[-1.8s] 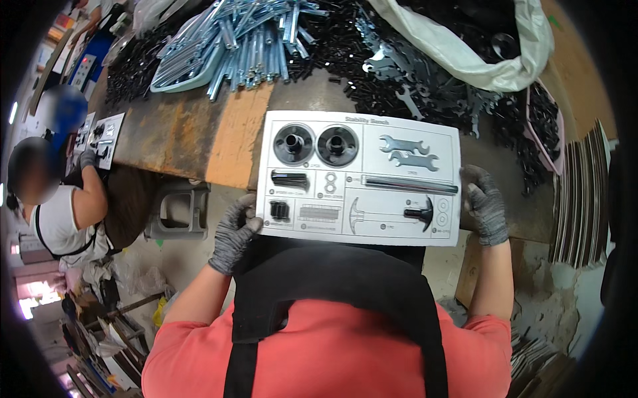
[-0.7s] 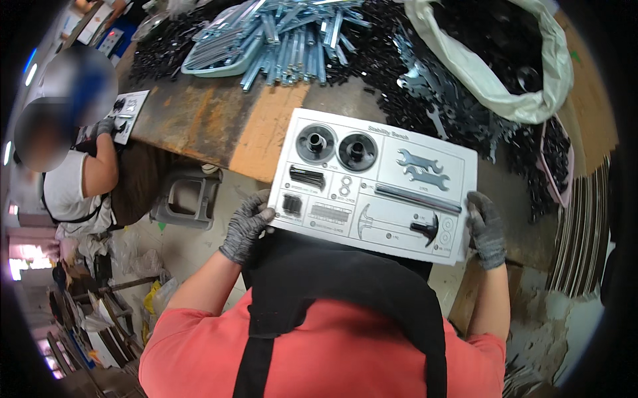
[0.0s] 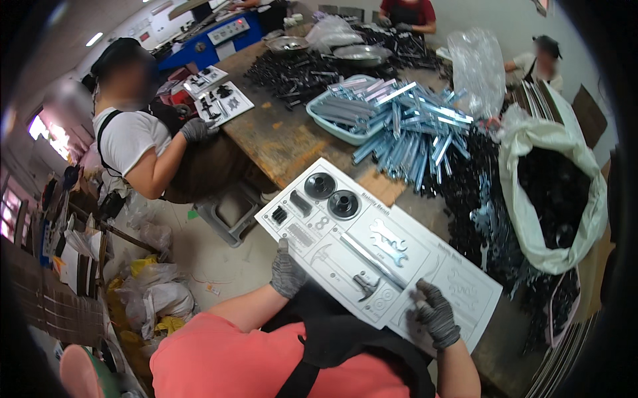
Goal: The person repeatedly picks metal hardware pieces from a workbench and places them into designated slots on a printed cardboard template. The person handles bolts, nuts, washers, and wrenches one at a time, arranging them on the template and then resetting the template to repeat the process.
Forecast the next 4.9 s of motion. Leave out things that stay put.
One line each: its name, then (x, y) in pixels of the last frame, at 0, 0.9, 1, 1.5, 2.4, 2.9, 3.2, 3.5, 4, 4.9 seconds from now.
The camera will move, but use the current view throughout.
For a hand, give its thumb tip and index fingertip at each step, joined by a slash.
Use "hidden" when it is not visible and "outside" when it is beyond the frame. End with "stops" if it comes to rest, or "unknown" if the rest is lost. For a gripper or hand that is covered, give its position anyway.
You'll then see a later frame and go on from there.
printed template loaded with hardware: (344, 242) (288, 181) (292, 177) (292, 171) (308, 178) stops
silver metal rod: hidden hidden hidden hidden (421, 199) (450, 312) (450, 311) (452, 312) stops
flat silver wrench: hidden hidden hidden hidden hidden hidden hidden (514, 293) (468, 278) (466, 282)
flat silver wrench: hidden hidden hidden hidden hidden hidden hidden (525, 297) (492, 277) (466, 296)
left hand: (283, 238)/(301, 226) (250, 182)/(258, 178) (251, 176)/(259, 173) (255, 156)/(244, 149) (398, 213)/(399, 210) (426, 307)/(435, 291) (419, 297)/(428, 286) (427, 294)/(442, 275) (463, 266)/(464, 261) (447, 275)/(457, 274)
right hand: (418, 304)/(418, 285) (424, 278)/(425, 260) (436, 288)/(437, 272) (448, 307)/(452, 289) (513, 284)/(521, 283) (514, 267)/(519, 268) (524, 276)/(529, 273) (520, 305)/(520, 304) (485, 298)/(483, 297) (464, 303)/(472, 297)

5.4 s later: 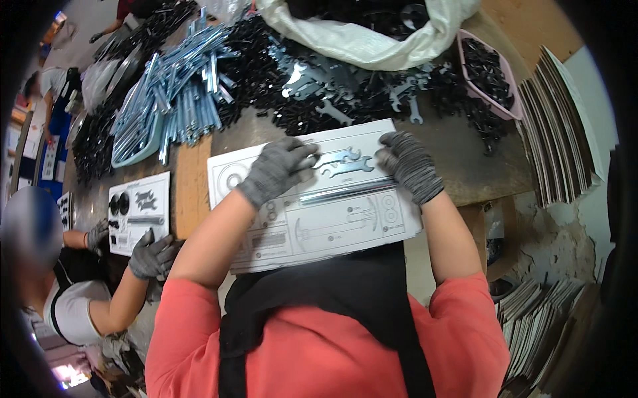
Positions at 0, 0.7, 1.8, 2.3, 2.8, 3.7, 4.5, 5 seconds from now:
black round disc foot: hidden hidden hidden hidden hidden (258, 51) (246, 179) (237, 182)
black round disc foot: hidden hidden hidden hidden hidden (274, 58) (278, 172) (275, 174)
left hand: (311, 172)/(316, 149) (219, 206)/(213, 186) (226, 206)/(220, 184) (238, 212)/(226, 188) (247, 216)/(232, 195) (221, 194)/(194, 162) (250, 184)/(251, 167) (228, 134)/(220, 118)
right hand: (379, 155)/(384, 142) (450, 159)/(454, 143) (398, 188)/(396, 173) (400, 132)/(399, 112) (337, 23)/(347, 2) (295, 55)/(287, 49) (287, 176)/(285, 163) (282, 115)/(280, 101)

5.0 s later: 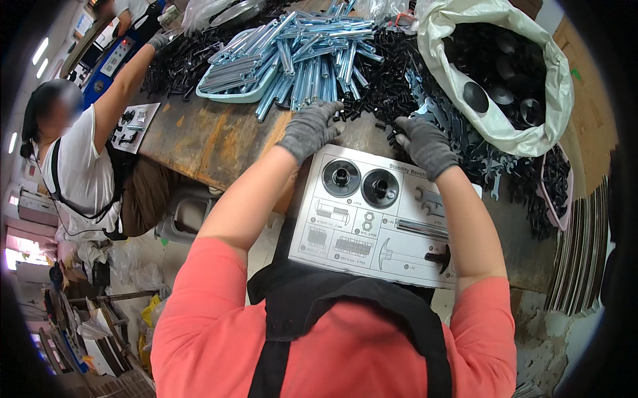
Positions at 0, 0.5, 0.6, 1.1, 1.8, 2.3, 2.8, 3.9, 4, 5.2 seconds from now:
left hand: (343, 127)/(339, 109) (354, 122)/(360, 113) (356, 121)/(361, 113) (357, 131)/(353, 123) (305, 236)/(319, 232) (312, 238)/(319, 217) (319, 245)/(327, 223) (323, 249)/(323, 228) (323, 249)/(323, 228) (355, 126)/(356, 102)
right hand: (398, 136)/(399, 123) (382, 121)/(376, 115) (383, 122)/(378, 114) (380, 129)/(377, 125) (335, 238)/(332, 230) (341, 244)/(345, 242) (339, 246)/(343, 229) (338, 249)/(336, 240) (339, 249)/(336, 240) (424, 143)/(423, 127)

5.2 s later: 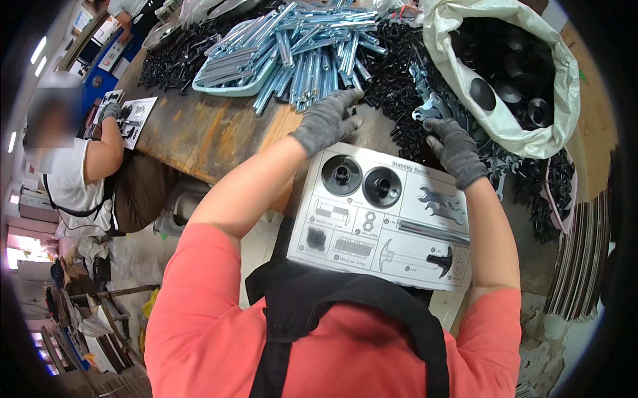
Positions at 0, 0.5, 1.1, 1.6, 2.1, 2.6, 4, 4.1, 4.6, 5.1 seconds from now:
printed cardboard template: (384, 217) (384, 217) (384, 217) (384, 217) (384, 217) (384, 217) (396, 223) (395, 223) (340, 214) (242, 184)
silver metal rod: (435, 233) (435, 233) (435, 233) (435, 233) (435, 233) (435, 233) (435, 233) (435, 233) (389, 231) (264, 191)
flat silver wrench: (439, 198) (439, 198) (439, 198) (439, 198) (439, 198) (439, 198) (439, 198) (439, 198) (395, 193) (272, 158)
flat silver wrench: (446, 212) (446, 212) (446, 212) (446, 212) (446, 212) (446, 212) (446, 212) (446, 212) (401, 210) (277, 172)
black T-handle knob: (442, 262) (442, 262) (442, 262) (442, 262) (442, 262) (442, 262) (442, 262) (442, 262) (390, 259) (266, 216)
black round disc foot: (341, 175) (341, 175) (341, 175) (341, 175) (341, 175) (341, 175) (341, 175) (341, 175) (293, 158) (202, 137)
black round disc foot: (382, 187) (382, 187) (382, 187) (382, 187) (382, 187) (382, 187) (382, 187) (382, 187) (333, 173) (226, 145)
bunch of short black bolts: (316, 238) (316, 238) (316, 238) (316, 238) (316, 238) (316, 238) (316, 238) (316, 238) (262, 217) (177, 183)
long black bolt: hidden hidden (367, 84) (316, 202) (319, 206) (325, 195) (327, 204) (327, 204) (282, 185) (192, 160)
long black bolt: hidden hidden (418, 116) (356, 219) (354, 220) (352, 211) (326, 210) (326, 210) (281, 190) (192, 164)
left hand: (359, 121)/(360, 96) (391, 90)/(401, 87) (373, 98)/(369, 89) (304, 206)/(308, 198) (313, 209)/(304, 205) (317, 203)/(320, 195) (293, 243)/(291, 220) (293, 246)/(291, 224) (231, 218)/(247, 207) (208, 204)/(221, 187)
right hand: (430, 141)/(430, 124) (409, 98)/(412, 90) (421, 127)/(412, 118) (363, 230)/(363, 220) (361, 235)/(362, 220) (351, 221)/(356, 213) (476, 255)/(479, 235) (476, 256)/(478, 233) (445, 255)/(442, 232) (337, 230)/(326, 205)

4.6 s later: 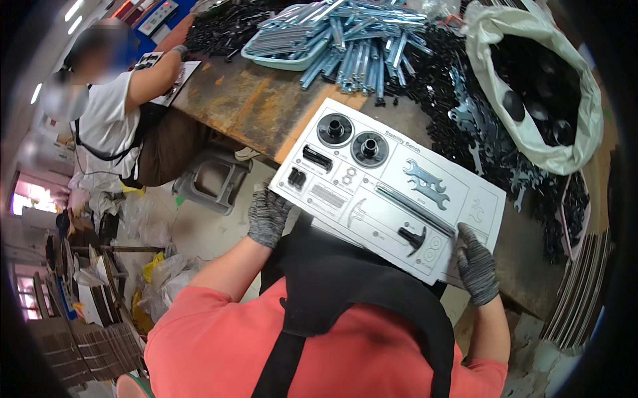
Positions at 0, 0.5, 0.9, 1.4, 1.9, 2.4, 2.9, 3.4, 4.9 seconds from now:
printed cardboard template: (371, 189) (278, 148) (250, 130) (249, 117) stops
silver metal rod: (416, 210) (304, 156) (266, 135) (259, 118) stops
flat silver wrench: (425, 176) (313, 127) (274, 112) (269, 98) stops
flat silver wrench: (429, 192) (316, 140) (275, 122) (269, 106) stops
black T-handle knob: (413, 239) (297, 181) (257, 153) (252, 135) stops
black round disc foot: (335, 129) (246, 100) (224, 95) (220, 86) stops
black round disc foot: (370, 149) (269, 111) (240, 101) (235, 90) stops
bunch of short black bolts: (297, 178) (213, 138) (196, 126) (196, 116) stops
long black bolt: (318, 155) (232, 120) (211, 111) (207, 102) stops
long black bolt: (316, 160) (231, 125) (210, 115) (206, 105) stops
bunch of short black bolts: hidden hidden hidden hidden hidden (392, 99) (388, 103) (337, 210) (342, 209)
left hand: (260, 182)/(277, 175) (239, 166)/(253, 153) (216, 147)/(226, 138) (201, 144)/(196, 140) (379, 105)/(392, 93) (387, 104)/(389, 95) (384, 107)/(391, 102) (332, 210)/(349, 205) (349, 215)/(348, 183)
right hand: (461, 250)/(461, 226) (364, 207)/(357, 182) (386, 204)/(382, 179) (427, 211)/(427, 188) (435, 134)/(426, 124) (430, 135)/(424, 130) (426, 133)/(423, 126) (356, 224)/(352, 213) (442, 182)/(445, 166)

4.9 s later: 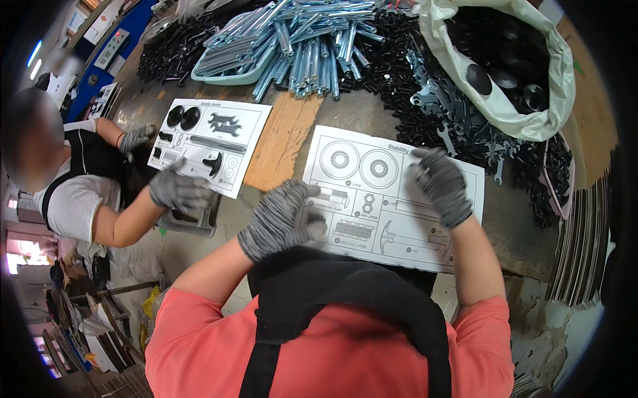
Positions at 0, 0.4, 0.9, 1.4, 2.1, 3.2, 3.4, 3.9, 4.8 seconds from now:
flat silver wrench: hidden hidden (459, 139) (446, 195) stops
flat silver wrench: hidden hidden hidden (416, 101) (437, 177) stops
silver metal rod: hidden hidden hidden hidden hidden (342, 41) (341, 35) (402, 111) (432, 211)
black T-handle knob: hidden hidden hidden hidden hidden hidden hidden (514, 174) (439, 236)
left hand: (323, 225)/(316, 193) (362, 111)/(361, 97) (421, 106)/(412, 94) (406, 108)/(403, 106) (409, 177)/(423, 170) (347, 56)/(337, 50) (339, 47)/(332, 48) (386, 131)/(382, 119) (390, 206)/(396, 194)
right hand: (414, 171)/(415, 154) (440, 143)/(441, 125) (466, 134)/(469, 121) (455, 193)/(459, 183) (444, 200)/(453, 183) (478, 217)/(484, 207) (510, 212)/(516, 205) (504, 178)/(516, 174) (439, 250)/(438, 236)

